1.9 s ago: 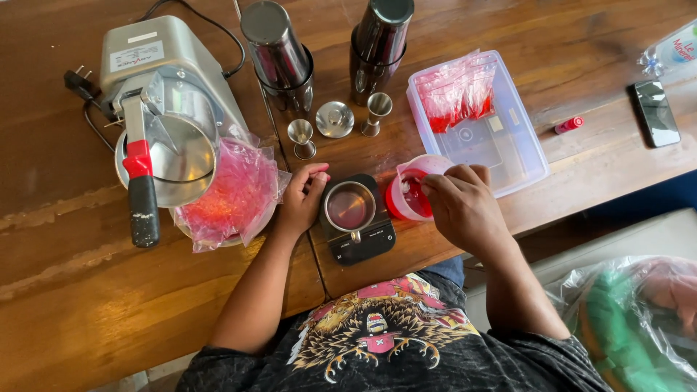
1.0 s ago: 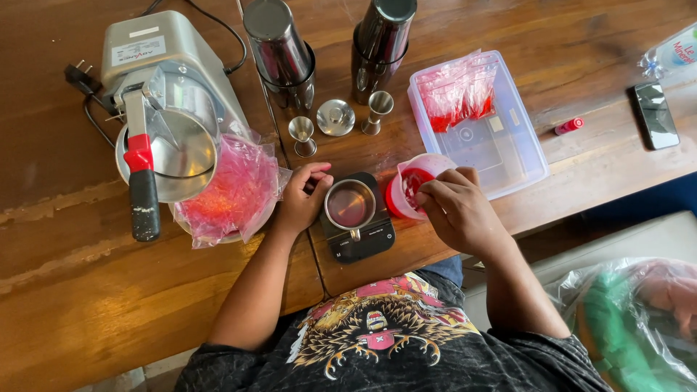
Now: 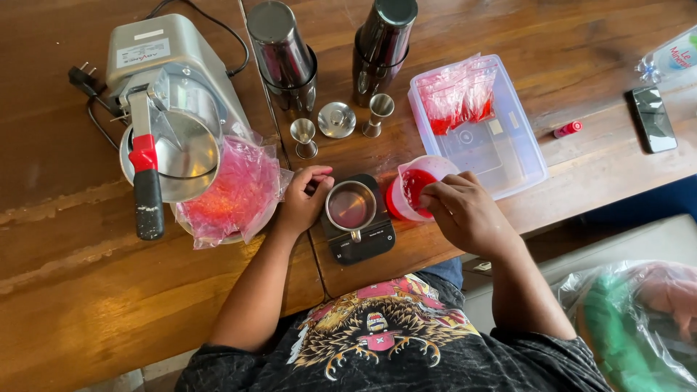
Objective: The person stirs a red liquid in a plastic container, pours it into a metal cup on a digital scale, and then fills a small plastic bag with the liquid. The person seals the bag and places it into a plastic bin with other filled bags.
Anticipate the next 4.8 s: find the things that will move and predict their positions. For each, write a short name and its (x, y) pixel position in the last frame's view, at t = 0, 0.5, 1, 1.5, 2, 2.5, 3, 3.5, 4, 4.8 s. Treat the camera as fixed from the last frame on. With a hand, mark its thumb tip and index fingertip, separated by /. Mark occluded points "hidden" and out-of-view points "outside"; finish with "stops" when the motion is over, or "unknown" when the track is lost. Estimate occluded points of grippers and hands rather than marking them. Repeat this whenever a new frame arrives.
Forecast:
metal spoon: (417, 205) (419, 207) (418, 206) (416, 203) (414, 200) (416, 201) (415, 198) (410, 188) (409, 192) (417, 195)
right hand: (424, 197)/(425, 200) (423, 198)/(426, 203) (425, 202)/(425, 204) (423, 199)/(427, 202) (422, 200)/(424, 202) (428, 201)/(427, 203) (423, 200)/(427, 203) (411, 205)/(413, 203) (414, 201)/(416, 204) (424, 193)/(426, 195)

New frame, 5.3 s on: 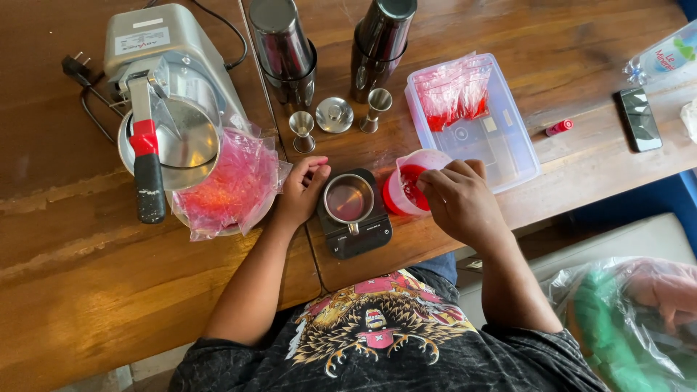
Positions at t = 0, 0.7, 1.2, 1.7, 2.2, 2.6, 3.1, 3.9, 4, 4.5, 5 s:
translucent plastic measuring jug: (417, 183) (417, 183) (417, 183) (417, 183) (417, 183) (417, 183) (417, 183) (406, 174) (402, 176) (386, 180) (381, 183)
metal spoon: (414, 183) (412, 179) (411, 181) (413, 181) (416, 183) (436, 195) (436, 195) (427, 184) (423, 185) (408, 186) (403, 189)
left hand: (327, 167)/(326, 159) (333, 173)/(328, 159) (331, 179)/(331, 161) (327, 182)/(332, 164) (319, 172)/(326, 157) (321, 170)/(326, 155) (338, 196)/(334, 161) (328, 183)/(327, 158) stops
right hand: (420, 184)/(421, 185) (418, 179)/(419, 182) (417, 179)/(420, 181) (418, 182)/(424, 182) (424, 179)/(425, 181) (449, 186)/(452, 189) (453, 187)/(443, 192) (433, 163)/(435, 175) (426, 164)/(430, 174) (402, 167)/(409, 173) (400, 174)/(405, 175)

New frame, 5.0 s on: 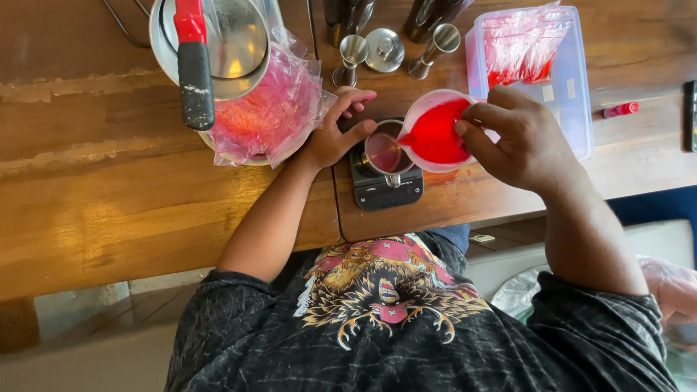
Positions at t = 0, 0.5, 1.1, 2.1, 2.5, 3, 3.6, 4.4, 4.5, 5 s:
translucent plastic measuring jug: (441, 131) (441, 131) (442, 131) (466, 127) stops
metal spoon: (462, 142) hidden hidden (475, 142) (481, 137) (486, 141) (488, 143) (495, 143) stops
small pink-tinted zip bag: hidden hidden hidden hidden hidden hidden (224, 171) (436, 215) (431, 215) (428, 213)
left hand: (371, 123)/(374, 98) (370, 123)/(374, 97) (365, 120)/(374, 97) (358, 187)/(357, 163) (225, 116)/(202, 111) (205, 103)/(188, 111) (206, 173)/(189, 169) (446, 220)/(435, 186) (440, 219)/(430, 185) (438, 233)/(421, 186)
right hand: (464, 124)/(468, 126) (464, 120)/(468, 125) (464, 124)/(468, 127) (509, 132)/(491, 136) (515, 133)/(499, 130) (507, 134)/(496, 128) (510, 129)/(513, 123) (446, 225)/(451, 198) (448, 227)/(449, 201) (444, 210)/(439, 200)

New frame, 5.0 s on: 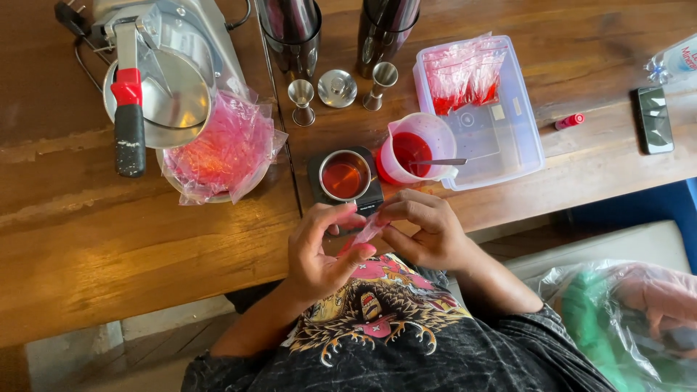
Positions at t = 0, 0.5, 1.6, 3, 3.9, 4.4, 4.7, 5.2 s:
small steel cup with handle: (344, 176) (344, 176) (344, 176) (336, 168) (318, 175) (311, 178) (314, 177) (344, 165)
small pink-tinted zip bag: (364, 233) (359, 228) (348, 236) (306, 199) (306, 198) (306, 197) (297, 200) (288, 204)
left hand: (374, 251)/(356, 208) (368, 231)/(365, 217) (346, 244)/(343, 236) (309, 204)/(304, 203) (311, 204)/(304, 201) (311, 204)/(304, 201) (301, 203)/(295, 204) (294, 208)/(285, 213)
right hand: (380, 228)/(373, 220) (372, 232)/(370, 225) (360, 264)/(353, 233) (358, 197)/(361, 196) (346, 207)/(350, 205) (344, 210)/(345, 207) (349, 206)/(353, 203) (370, 190)/(370, 197)

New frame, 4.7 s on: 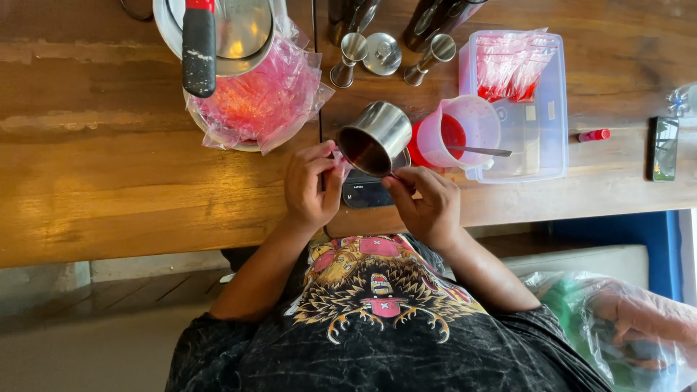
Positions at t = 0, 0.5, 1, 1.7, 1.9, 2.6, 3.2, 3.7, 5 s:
small steel cup with handle: (374, 138) (399, 133) (395, 139) (401, 150) stops
small pink-tinted zip bag: (338, 161) (326, 164) (330, 164) (332, 166) (347, 176) (475, 165) (483, 135) (457, 149) (475, 143)
left hand: (343, 165)/(335, 166) (331, 169)/(320, 173) (338, 171)/(325, 175) (341, 174)/(329, 175) (353, 184)/(342, 185) (484, 211)/(487, 127) (492, 143)/(486, 133) (460, 158)/(461, 134) (478, 158)/(471, 142)
right hand: (388, 178)/(393, 175) (406, 165)/(403, 173) (397, 166)/(394, 172) (413, 173)/(425, 168) (395, 197)/(404, 185) (520, 155)/(512, 145) (526, 144)/(517, 135) (478, 163)/(488, 138) (487, 152)/(485, 124)

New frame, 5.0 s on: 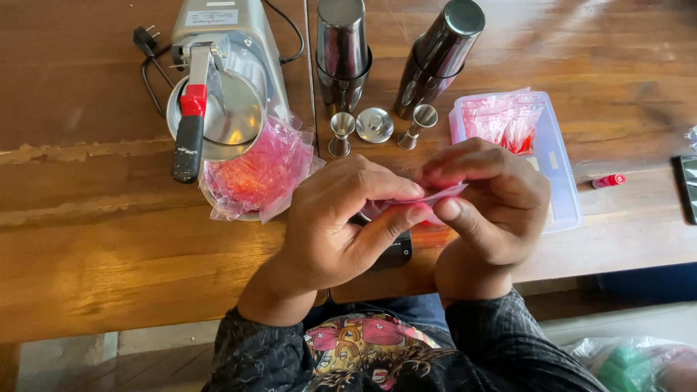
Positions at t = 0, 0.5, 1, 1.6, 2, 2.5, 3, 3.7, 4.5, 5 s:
small pink-tinted zip bag: (427, 199) (422, 190) (421, 183) (421, 194) (420, 199) (421, 191) (420, 188) (412, 184) (421, 188) (419, 191)
left hand: (425, 213)/(416, 198) (421, 196)/(415, 190) (415, 189)/(417, 178) (421, 200)/(417, 187) (420, 204)/(416, 201) (421, 198)/(421, 189) (417, 198)/(418, 188) (410, 190)/(407, 188) (418, 198)/(415, 186) (418, 198)/(416, 188)
right hand: (443, 206)/(442, 180) (439, 194)/(444, 184) (439, 185)/(446, 179) (437, 196)/(439, 187) (436, 201)/(439, 185) (438, 191)/(444, 180) (437, 188)/(444, 181) (430, 186)/(435, 179) (437, 195)/(441, 183) (438, 197)/(440, 187)

